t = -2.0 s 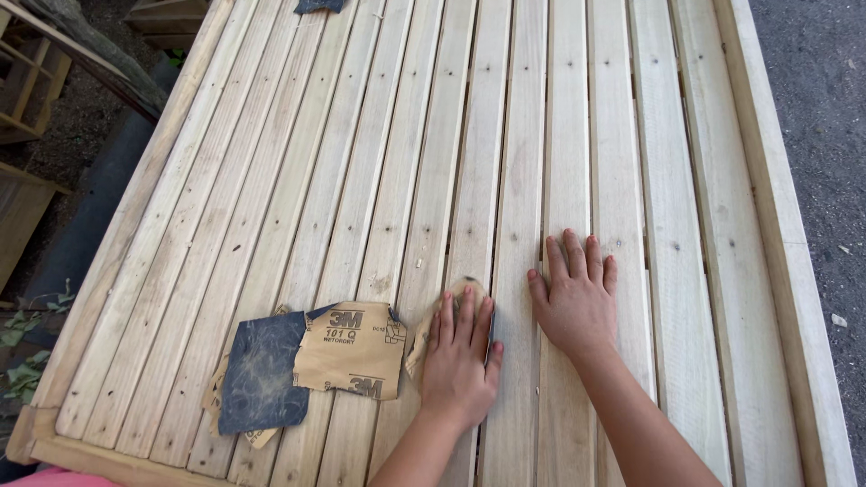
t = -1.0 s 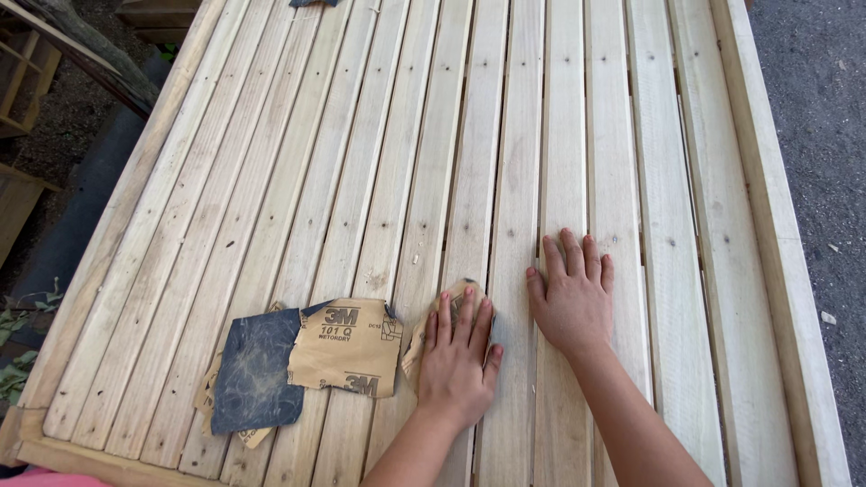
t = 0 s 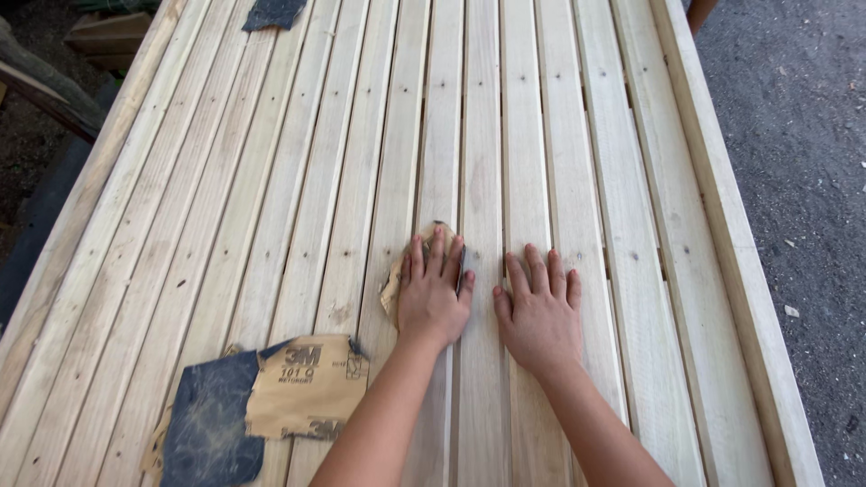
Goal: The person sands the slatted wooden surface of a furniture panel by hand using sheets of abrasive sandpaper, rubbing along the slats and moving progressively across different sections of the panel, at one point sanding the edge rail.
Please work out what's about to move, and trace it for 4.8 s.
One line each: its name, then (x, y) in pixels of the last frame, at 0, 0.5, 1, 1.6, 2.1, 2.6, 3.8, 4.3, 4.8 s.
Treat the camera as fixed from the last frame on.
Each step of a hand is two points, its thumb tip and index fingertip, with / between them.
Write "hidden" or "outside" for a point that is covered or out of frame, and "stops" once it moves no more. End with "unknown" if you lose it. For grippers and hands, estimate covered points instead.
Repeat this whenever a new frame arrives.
folded tan and dark sandpaper: (425, 271) (423, 310) (428, 213) (426, 331) (426, 275) (423, 268) (427, 256) (422, 285) (417, 339)
left hand: (471, 271)/(457, 236) (477, 318)/(455, 276) (475, 204)/(456, 171) (473, 332)/(455, 290) (473, 270)/(456, 234) (471, 270)/(455, 234) (476, 251)/(458, 217) (471, 287)/(454, 250) (473, 344)/(453, 299)
right hand: (499, 288)/(515, 253) (499, 273)/(510, 240) (498, 273)/(510, 241) (499, 267)/(509, 238) (500, 271)/(510, 239) (494, 281)/(507, 246) (494, 282)/(506, 247) (493, 286)/(505, 253) (493, 279)/(505, 246)

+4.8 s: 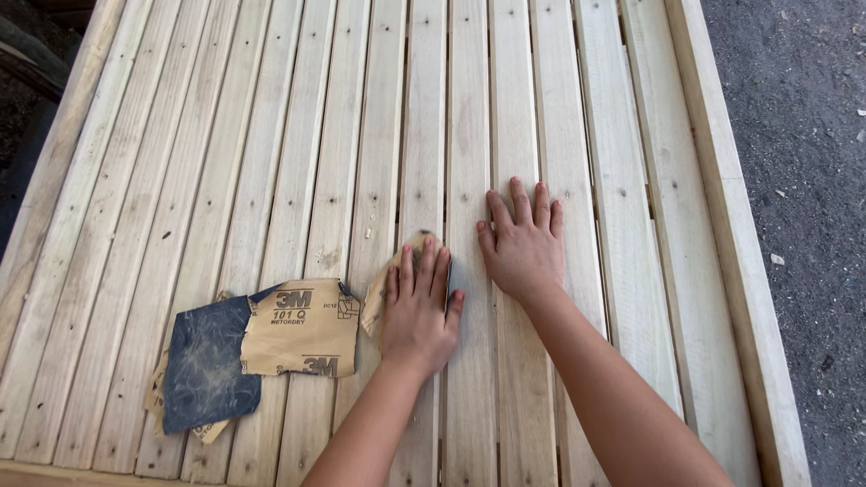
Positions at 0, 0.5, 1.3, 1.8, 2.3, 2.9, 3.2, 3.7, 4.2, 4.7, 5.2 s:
folded tan and dark sandpaper: (407, 284) (413, 169) (412, 172) (406, 318) (412, 181) (369, 224) (371, 213) (382, 246) (372, 314) (380, 166) (370, 281)
left hand: (462, 287)/(442, 244) (462, 163)/(444, 131) (457, 167)/(443, 138) (457, 325)/(441, 280) (455, 174)/(440, 145) (411, 211)/(396, 180) (416, 203)/(395, 171) (424, 242)/(406, 206) (421, 308)/(402, 265) (422, 157)/(409, 128) (419, 282)/(403, 244)
right hand: (481, 223)/(494, 190) (482, 228)/(495, 196) (482, 227)/(494, 194) (482, 218)/(493, 187) (488, 221)/(500, 190) (494, 232)/(510, 198) (496, 228)/(512, 194) (485, 232)/(512, 195) (479, 225)/(505, 187) (477, 236)/(499, 196) (472, 233)/(494, 195)

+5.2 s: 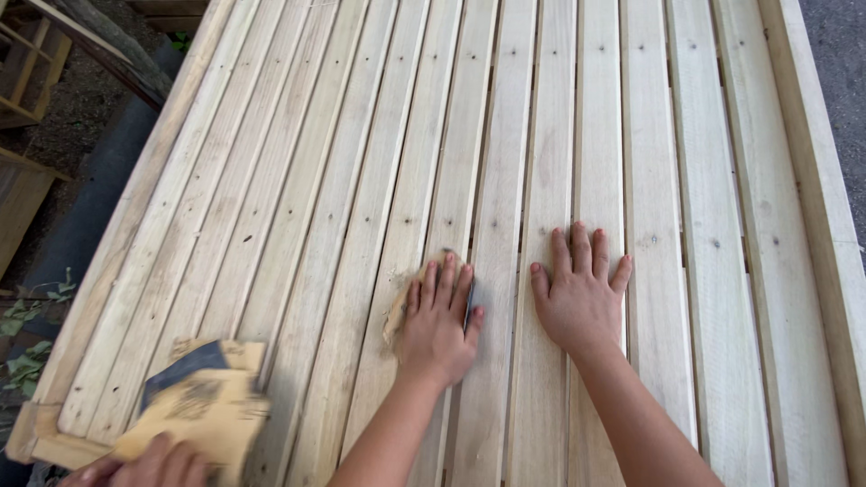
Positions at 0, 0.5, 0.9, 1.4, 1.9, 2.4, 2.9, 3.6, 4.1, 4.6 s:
folded tan and dark sandpaper: (429, 303) (439, 257) (436, 285) (438, 288) (450, 189) (426, 352) (446, 192) (441, 201) (386, 364) (430, 205)
left hand: (480, 310)/(465, 269) (486, 256)/(473, 219) (483, 287)/(471, 249) (485, 295)/(472, 254) (493, 189)/(483, 158) (474, 348)/(460, 303) (493, 191)/(479, 162) (485, 197)/(474, 165) (433, 364)/(420, 319) (473, 203)/(459, 170)
right hand: (538, 265)/(563, 228) (544, 261)/(567, 224) (544, 264)/(567, 228) (545, 259)/(569, 223) (546, 270)/(570, 234) (541, 261)/(564, 224) (538, 264)/(560, 225) (532, 268)/(551, 227) (526, 272)/(543, 235) (499, 253)/(520, 218)

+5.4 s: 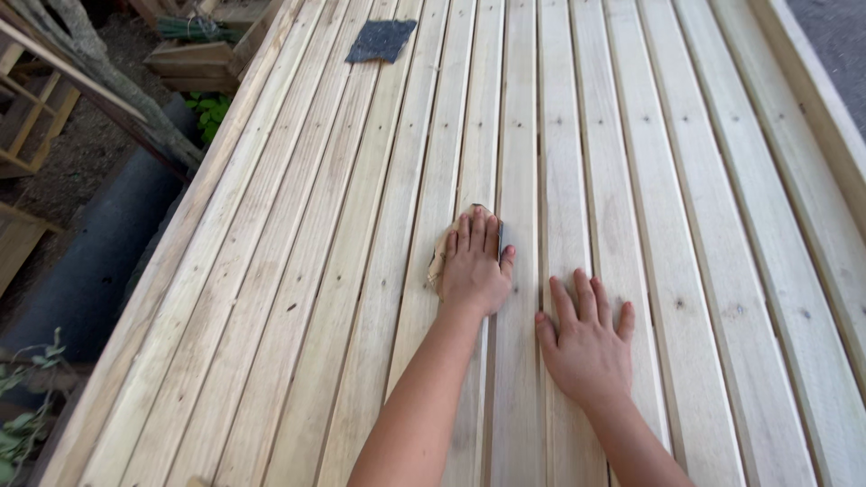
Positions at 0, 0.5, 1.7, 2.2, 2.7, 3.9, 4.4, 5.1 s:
folded tan and dark sandpaper: (467, 250) (459, 303) (458, 299) (459, 269) (447, 414) (463, 254) (443, 419) (450, 353)
left hand: (512, 244)/(491, 212) (504, 303)/(485, 265) (504, 302)/(485, 265) (505, 267)/(487, 234) (500, 428)/(478, 369) (505, 252)/(490, 220) (499, 430)/(475, 375) (500, 361)/(477, 316)

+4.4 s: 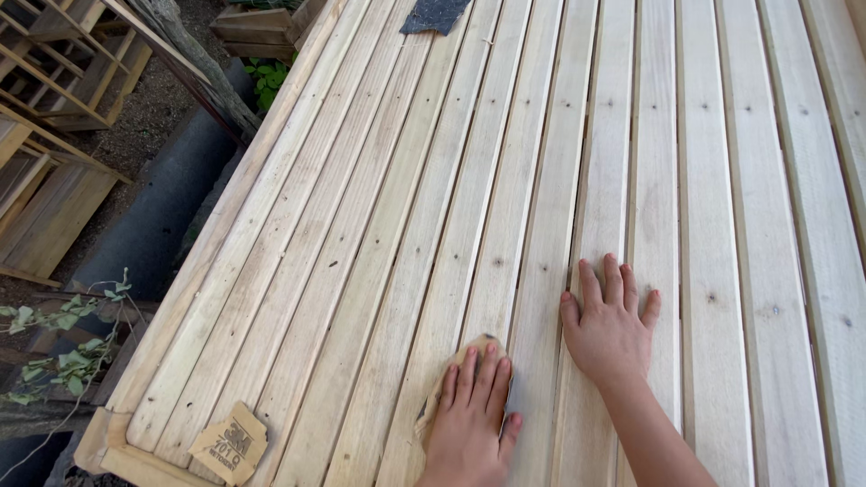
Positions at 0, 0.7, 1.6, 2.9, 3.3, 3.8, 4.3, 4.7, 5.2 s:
folded tan and dark sandpaper: (465, 390) (478, 329) (414, 415) (469, 225) (425, 400) (465, 238) (452, 297) (458, 282) (464, 248)
left hand: (520, 408)/(501, 353) (527, 342)/(508, 296) (470, 415)/(453, 366) (514, 221)/(502, 190) (474, 415)/(461, 361) (509, 245)/(497, 213) (496, 307)/(486, 269) (503, 289)/(491, 255) (505, 248)/(496, 218)
right hand: (568, 295)/(588, 260) (567, 299)/(587, 262) (558, 298)/(574, 263) (529, 309)/(555, 271) (526, 306)/(550, 269) (530, 312)/(554, 276) stops

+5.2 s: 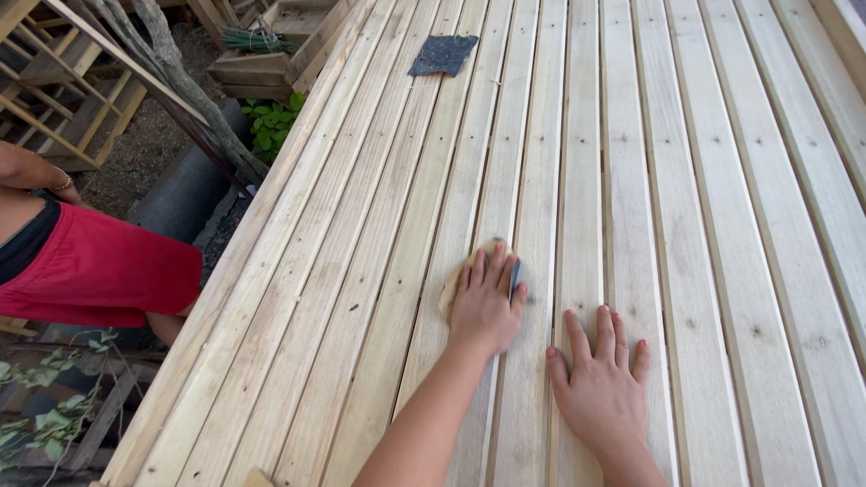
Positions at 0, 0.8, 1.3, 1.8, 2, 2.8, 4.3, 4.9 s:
folded tan and dark sandpaper: (480, 283) (478, 307) (461, 407) (479, 278) (472, 373) (464, 413) (467, 319) (517, 308)
left hand: (524, 282)/(510, 251) (522, 312)/(509, 279) (516, 418)/(496, 368) (526, 279)/(512, 246) (528, 380)/(513, 332) (510, 428)/(496, 374) (524, 324)/(504, 283) (567, 312)/(548, 270)
right hand: (553, 351)/(575, 312) (555, 339)/(575, 301) (553, 326)/(570, 290) (555, 326)/(572, 290) (549, 329)/(566, 290) (541, 354)/(554, 317) (539, 417)/(551, 372) (581, 442)/(600, 401)

